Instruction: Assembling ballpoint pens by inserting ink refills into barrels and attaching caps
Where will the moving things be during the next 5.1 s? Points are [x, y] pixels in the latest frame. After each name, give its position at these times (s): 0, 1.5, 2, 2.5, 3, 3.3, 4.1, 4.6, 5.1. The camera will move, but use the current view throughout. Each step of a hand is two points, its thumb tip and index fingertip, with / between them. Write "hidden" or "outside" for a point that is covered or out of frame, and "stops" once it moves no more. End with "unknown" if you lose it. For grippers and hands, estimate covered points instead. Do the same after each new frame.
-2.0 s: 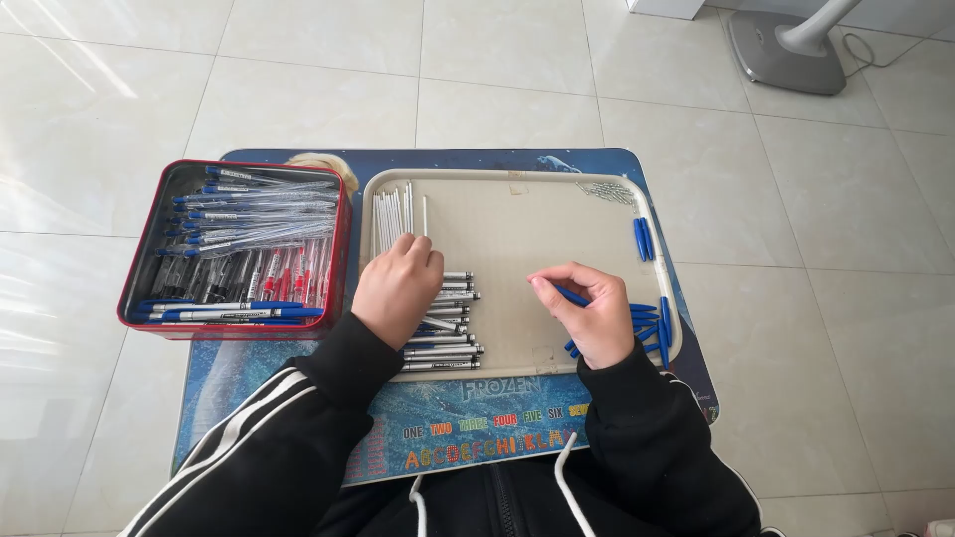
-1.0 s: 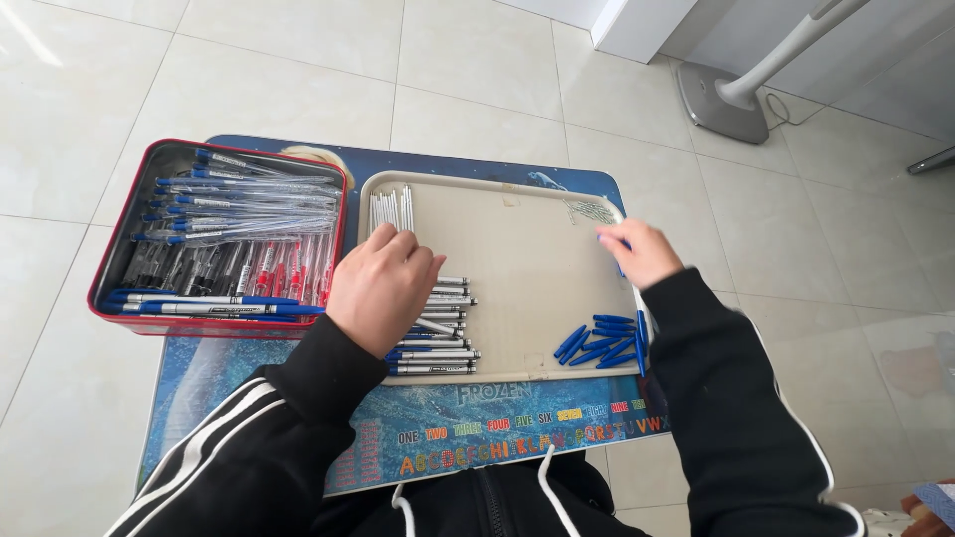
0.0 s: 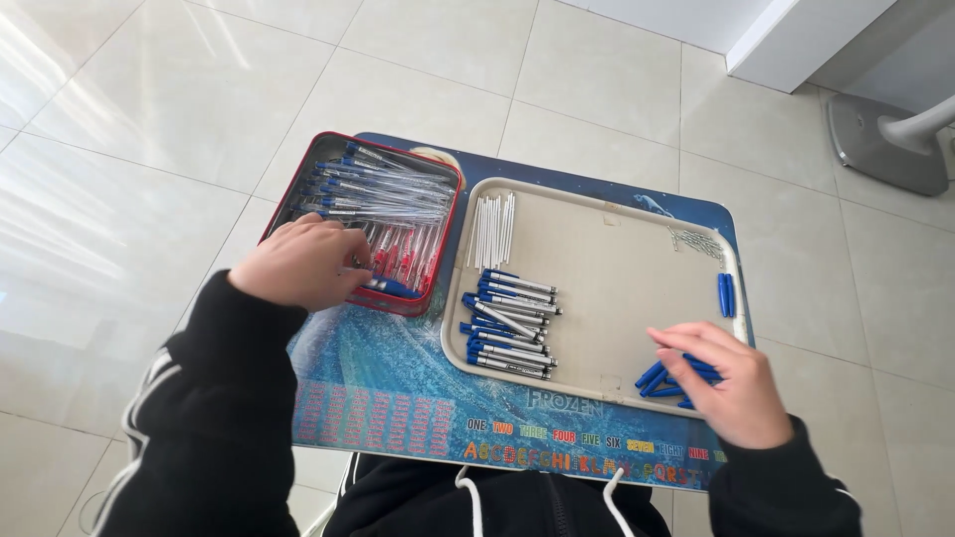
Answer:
silver pen barrel with blue clip: [340, 276] [546, 317] [548, 316] [549, 319] [535, 322] [509, 233] [515, 326] hidden hidden
blue pen grip section: [394, 288] [608, 336] [609, 336] [608, 336] [619, 348] [659, 339] [659, 342] [660, 350] [764, 308]
white ink refill: hidden hidden hidden hidden [582, 335] [603, 308] [601, 308] [591, 291] [528, 230]
left hand: [368, 275]/[363, 262] [564, 338]/[564, 319] [566, 327]/[561, 315] [567, 330]/[560, 318] [575, 330]/[567, 331] [507, 247]/[527, 236] [527, 333]/[532, 326] [585, 270]/[583, 271] [530, 278]/[517, 274]
right hand: [659, 356]/[650, 337] [589, 330]/[588, 319] [588, 330]/[584, 317] [588, 330]/[585, 316] [580, 341]/[580, 322] [624, 321]/[622, 316] [618, 321]/[620, 319] [620, 328]/[622, 328] [736, 295]/[736, 288]

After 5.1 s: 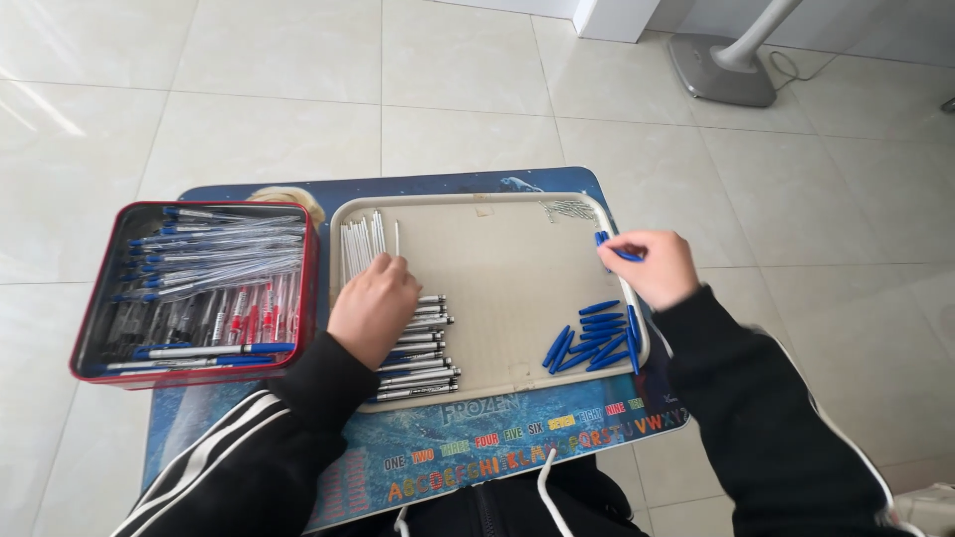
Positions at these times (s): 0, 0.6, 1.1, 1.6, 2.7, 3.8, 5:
blue pen grip section: [627, 255] [599, 253] [593, 297] hidden hidden hidden hidden
silver pen barrel with blue clip: [189, 352] [189, 352] [188, 359] [186, 366] [257, 472] [441, 336] [443, 328]
blue pen grip section: [272, 348] [272, 348] [264, 353] [257, 358] [317, 445] [504, 335] [511, 325]
left hand: [412, 292]/[398, 291] [411, 275]/[393, 269] [324, 282]/[324, 280] [217, 348]/[224, 355] [291, 464]/[279, 465] [440, 328]/[431, 334] [441, 333]/[447, 321]
right hand: [601, 250]/[601, 243] [581, 254]/[578, 246] [588, 292]/[581, 296] [550, 349]/[539, 333] [476, 364]/[468, 357] [484, 336]/[470, 327] [484, 337]/[484, 318]

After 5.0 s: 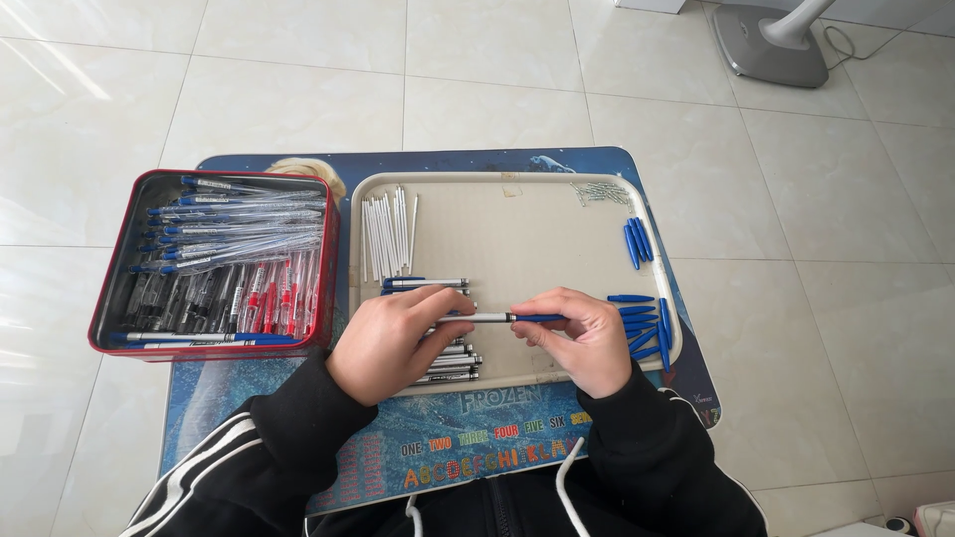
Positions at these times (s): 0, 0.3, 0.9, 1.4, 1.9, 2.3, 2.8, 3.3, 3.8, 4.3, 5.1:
silver pen barrel with blue clip: [469, 318] [468, 317] [420, 283] [429, 335] hidden hidden hidden hidden hidden hidden hidden
blue pen grip section: [540, 318] [542, 317] [588, 312] [580, 316] [570, 329] [583, 328] [591, 322] [589, 324] [680, 293] [640, 212] [645, 289]
white ink refill: hidden hidden [530, 295] [524, 302] [513, 327] [516, 319] [428, 263] [419, 233] [412, 229] stops
left hand: [466, 322]/[472, 310] [466, 321]/[468, 310] [408, 287]/[410, 295] [450, 349]/[438, 348] [487, 329]/[494, 318] [498, 320]/[503, 303] [444, 258]/[440, 247] [434, 282]/[438, 279] [419, 283]/[428, 274] [410, 299]/[416, 293] [222, 290]/[230, 297]
right hand: [511, 329]/[511, 309] [513, 327]/[515, 306] [550, 308]/[540, 299] [541, 314]/[539, 304] [521, 332]/[523, 325] [535, 327]/[536, 321] [543, 317]/[543, 310] [542, 320]/[542, 314] [632, 288]/[630, 283] [610, 207]/[608, 203] [632, 296]/[622, 287]

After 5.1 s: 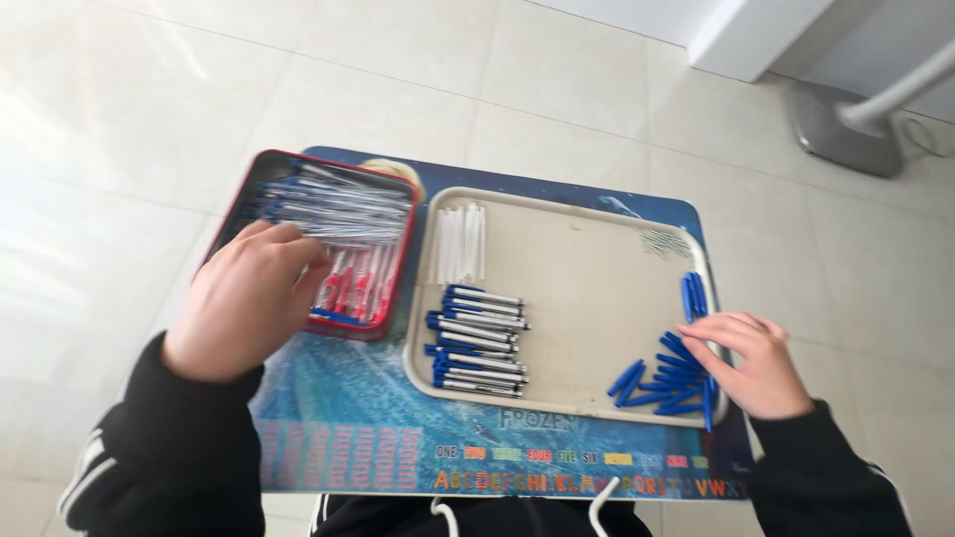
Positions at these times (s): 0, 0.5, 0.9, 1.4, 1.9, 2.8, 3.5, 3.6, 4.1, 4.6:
silver pen barrel with blue clip: [274, 304] [280, 307] [281, 306] [498, 382] [515, 355] [519, 348] [518, 348] [513, 350] [483, 336] hidden
blue pen grip section: [337, 316] [341, 319] [351, 313] [555, 398] [562, 364] [568, 359] [570, 358] [581, 372] [637, 360] [639, 366]
left hand: [320, 264]/[323, 272] [340, 295]/[307, 320] [325, 317]/[330, 317] [506, 394]/[518, 396] [540, 372]/[534, 350] [524, 339]/[511, 351] [529, 350]/[528, 345] [533, 352]/[532, 349] [506, 361]/[503, 352] [528, 310]/[532, 306]
right hand: [687, 347]/[676, 337] [656, 422]/[641, 401] [626, 421]/[612, 407] [557, 419]/[532, 374] [552, 365]/[548, 353] [562, 355]/[553, 338] [557, 361]/[551, 332] [552, 369]/[547, 345] [597, 343]/[595, 337] [598, 347]/[596, 348]

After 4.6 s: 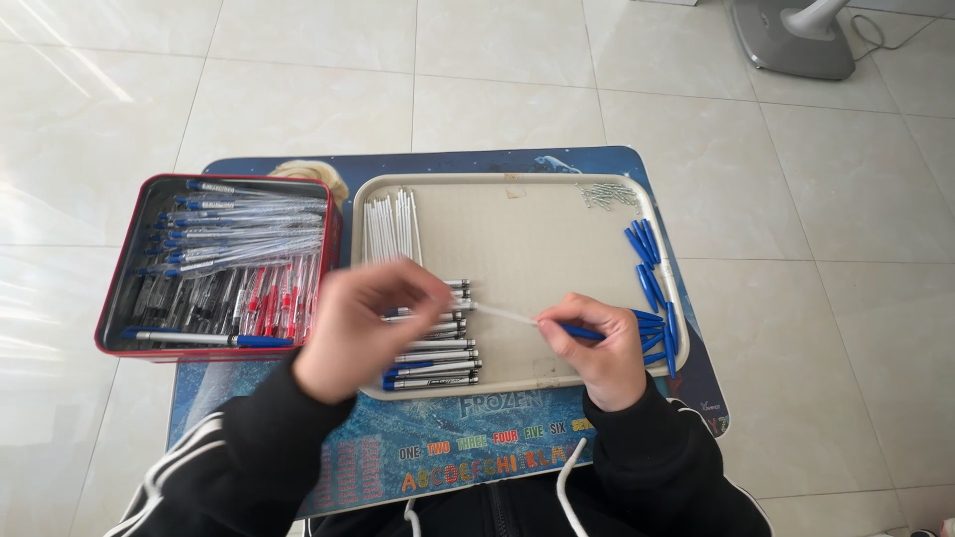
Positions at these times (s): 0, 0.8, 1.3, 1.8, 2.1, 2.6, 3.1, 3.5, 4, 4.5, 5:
blue pen grip section: [583, 333] [634, 322] [640, 211] [623, 293] [620, 301] hidden hidden hidden hidden hidden hidden
white ink refill: [497, 312] [418, 221] [423, 231] stops
silver pen barrel with blue clip: [182, 337] [182, 337] [182, 337] [182, 337] [188, 341] [199, 347] [362, 325] [441, 336] [449, 328] stops
blue pen grip section: [264, 342] [264, 342] [264, 342] [264, 342] [264, 342] [253, 345] [427, 320] [498, 338] [502, 327] [504, 324] [508, 322]
left hand: [448, 302]/[449, 297] [452, 266]/[424, 269] [417, 283]/[406, 279] [399, 285]/[394, 284] [257, 289]/[254, 292] [248, 335]/[229, 354] [379, 352]/[397, 352] [475, 337]/[473, 335] [464, 330]/[457, 326] [448, 314]/[442, 323] [448, 315]/[445, 325]
right hand: [537, 322]/[536, 323] [585, 312]/[581, 306] [621, 208]/[621, 202] [606, 294]/[601, 284] [611, 298]/[607, 291] [627, 324]/[617, 309] [535, 365]/[524, 322] [490, 341]/[473, 326] [500, 329]/[484, 317] [506, 323]/[489, 310] [507, 321]/[495, 309]

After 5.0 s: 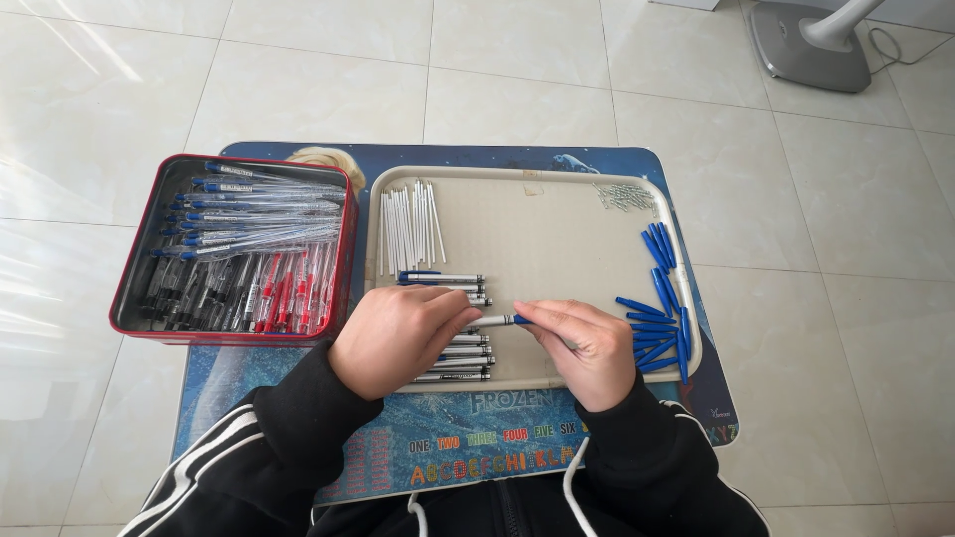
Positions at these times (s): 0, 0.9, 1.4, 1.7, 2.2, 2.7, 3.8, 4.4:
silver pen barrel with blue clip: [470, 321] [468, 333] [441, 326] hidden hidden hidden hidden hidden
blue pen grip section: [524, 319] [545, 341] [586, 323] [564, 342] [675, 328] [662, 223] [637, 300] hidden
white ink refill: hidden hidden [523, 301] [508, 340] [455, 222] [445, 214] stops
left hand: [464, 310]/[459, 319] [486, 335]/[486, 331] [460, 333]/[457, 330] [488, 345]/[498, 341] [453, 265]/[458, 269] [430, 269]/[438, 254] [288, 312]/[260, 348] [267, 335]/[288, 337]
right hand: [523, 318]/[511, 305] [505, 339]/[503, 322] [543, 310]/[542, 305] [514, 342]/[515, 334] [624, 317]/[624, 309] [633, 221]/[633, 213] [620, 298]/[623, 304] [638, 308]/[635, 307]

